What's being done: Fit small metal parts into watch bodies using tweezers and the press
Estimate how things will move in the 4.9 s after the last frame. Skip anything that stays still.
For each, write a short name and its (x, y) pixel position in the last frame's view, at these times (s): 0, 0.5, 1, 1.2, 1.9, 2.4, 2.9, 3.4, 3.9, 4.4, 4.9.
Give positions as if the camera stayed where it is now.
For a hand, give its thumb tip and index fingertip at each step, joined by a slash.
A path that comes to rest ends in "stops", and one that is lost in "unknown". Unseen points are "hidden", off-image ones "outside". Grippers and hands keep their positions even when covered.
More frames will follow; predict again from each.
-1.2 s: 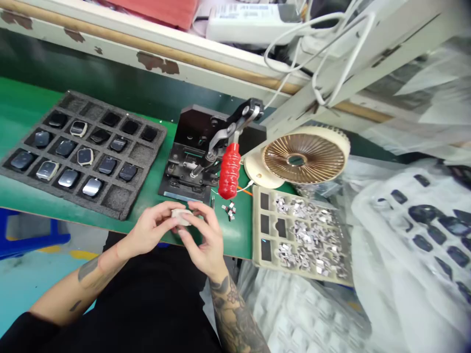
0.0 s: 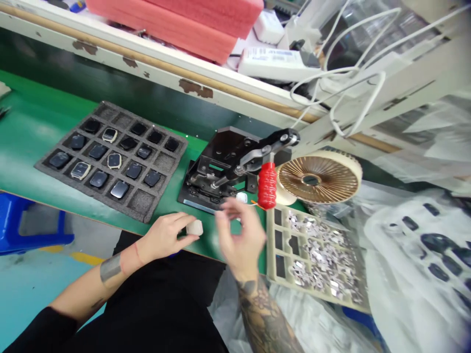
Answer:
red-handled press lever: (267, 183) (384, 74) (378, 94) (378, 94) (378, 94) (241, 191) (219, 183) (266, 185) stops
pale grey watch body: (194, 227) (195, 224) (199, 206) (201, 192) (215, 192) hidden hidden hidden hidden hidden hidden
pale grey watch body: hidden (210, 191) (216, 206) (218, 209) (201, 225) (189, 220) (189, 220) (190, 223) (194, 223) (202, 216) (200, 213)
small metal part: hidden hidden hidden hidden hidden hidden hidden hidden hidden (244, 221) (209, 212)
left hand: (196, 233)/(198, 223) (193, 231)/(196, 220) (194, 212)/(198, 198) (200, 200)/(205, 192) (205, 227)/(202, 226) (196, 223)/(192, 215) (197, 224)/(195, 218) (197, 227)/(196, 221) (201, 225)/(199, 220) (208, 215)/(205, 211) (205, 214)/(201, 210)
right hand: (221, 212)/(227, 201) (310, 198)/(329, 160) (209, 196)/(203, 186) (219, 213)/(219, 197) (235, 213)/(244, 193) (239, 174)/(233, 165) (209, 174)/(206, 162) (302, 217)/(296, 209) (298, 219)/(293, 218) (250, 222)/(250, 220) (212, 216)/(211, 212)

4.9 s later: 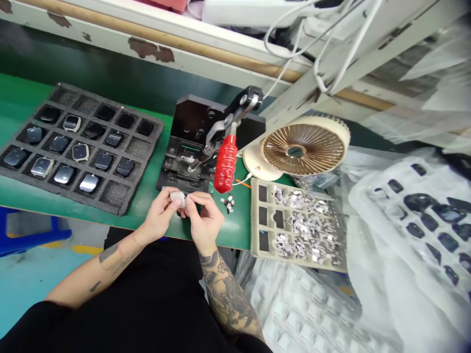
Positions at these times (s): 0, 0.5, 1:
pale grey watch body: (177, 199) (175, 197) (120, 201)
left hand: (181, 200)/(180, 196) (179, 197)/(179, 194) (129, 202)/(126, 194)
right hand: (189, 201)/(188, 197) (180, 211)/(177, 199) (207, 214)/(215, 197)

